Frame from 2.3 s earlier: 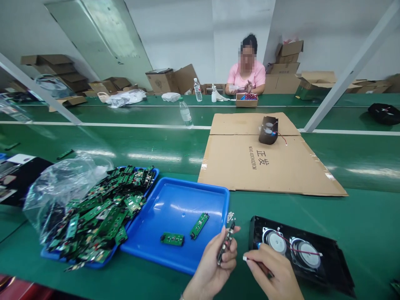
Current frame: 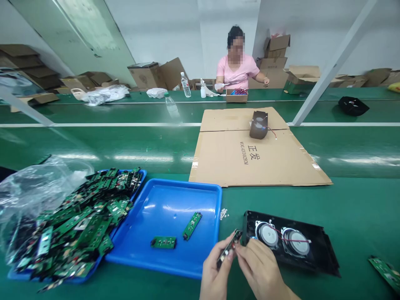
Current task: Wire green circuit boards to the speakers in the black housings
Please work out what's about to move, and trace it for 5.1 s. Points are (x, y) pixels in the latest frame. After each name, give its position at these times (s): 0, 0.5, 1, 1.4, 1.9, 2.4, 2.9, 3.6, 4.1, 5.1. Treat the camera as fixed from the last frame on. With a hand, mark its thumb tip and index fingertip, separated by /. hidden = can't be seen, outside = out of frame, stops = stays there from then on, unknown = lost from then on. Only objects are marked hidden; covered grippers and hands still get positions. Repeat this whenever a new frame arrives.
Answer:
green circuit board: (229, 247) (248, 250) (268, 252) (269, 242) (266, 238) (267, 238) (267, 239) (265, 241) (263, 238) (269, 234)
right hand: (242, 248)/(234, 251) (264, 248)/(254, 243) (308, 239)/(302, 244) (319, 241)/(306, 241) (303, 236)/(294, 240) (283, 239)/(283, 249) (282, 237)/(283, 248) (279, 230)/(275, 234) (296, 233)/(295, 242) (292, 237)/(285, 238)

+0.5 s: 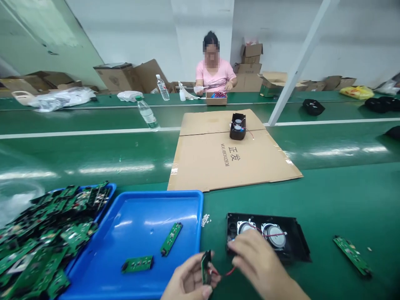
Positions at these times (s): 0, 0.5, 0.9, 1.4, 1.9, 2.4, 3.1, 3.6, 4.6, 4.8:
green circuit board: (226, 257) (245, 255) (247, 244) (245, 240) (246, 240) (247, 240) (245, 243) (244, 240) (249, 236) (250, 235)
right hand: (238, 253)/(231, 248) (284, 233)/(280, 239) (294, 233)/(283, 235) (277, 232)/(270, 237) (261, 238)/(261, 248) (260, 236)/(261, 247) (256, 229)/(253, 234) (272, 230)/(272, 239) (268, 235)/(262, 237) (267, 235)/(262, 238)

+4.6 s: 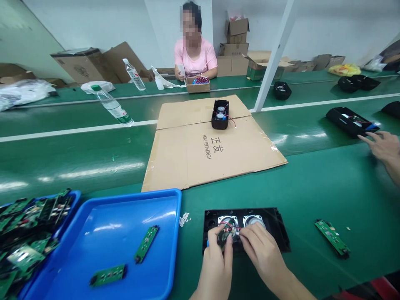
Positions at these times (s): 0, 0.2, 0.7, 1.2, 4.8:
left hand: (226, 233)/(223, 229) (226, 234)/(224, 231) (226, 239)/(228, 232) (225, 240)/(231, 235) (133, 266)/(133, 253)
right hand: (244, 233)/(238, 235) (243, 233)/(239, 236) (242, 231)/(237, 238) (238, 235)/(233, 243) unknown

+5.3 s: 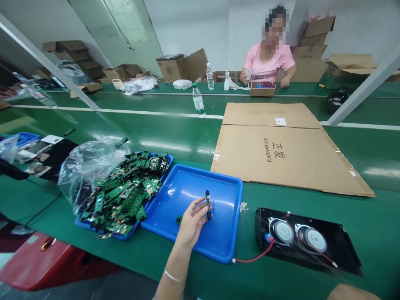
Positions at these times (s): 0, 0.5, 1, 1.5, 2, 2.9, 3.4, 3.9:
green circuit board: (208, 205) (209, 218) (224, 224) (240, 240) (245, 244) (261, 247) (259, 238) (264, 251)
left hand: (207, 208)/(205, 200) (215, 212)/(207, 212) (230, 225)/(221, 217) (245, 238)/(236, 241) (251, 244)/(240, 249) (258, 244)/(263, 236) (264, 243)/(260, 226) (269, 256)/(269, 241)

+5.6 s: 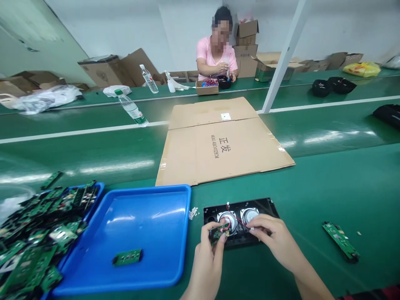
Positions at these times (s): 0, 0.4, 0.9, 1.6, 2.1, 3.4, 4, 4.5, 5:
green circuit board: (219, 232) (226, 229) (228, 227) (227, 229) stops
left hand: (222, 231)/(219, 228) (228, 230)/(226, 225) (231, 228)/(226, 221) (228, 228)/(225, 224) (229, 230)/(230, 226) (226, 237)/(226, 230) (225, 228)/(225, 223) (227, 227)/(224, 225) (228, 230)/(226, 226)
right hand: (250, 228)/(246, 232) (247, 217)/(247, 221) (248, 218)/(244, 224) (242, 221)/(242, 230) (239, 225)/(237, 233) (236, 209)/(227, 207) (253, 228)/(250, 233) (244, 230)/(240, 236) (237, 229)/(234, 234)

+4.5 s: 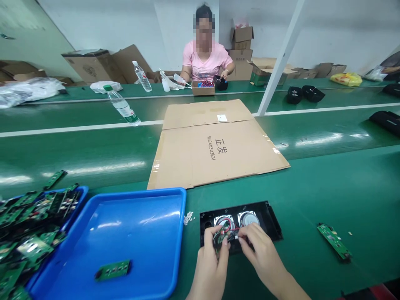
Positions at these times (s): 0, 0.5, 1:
right hand: (242, 235)/(239, 242) (236, 234)/(232, 240) (234, 236)/(229, 242)

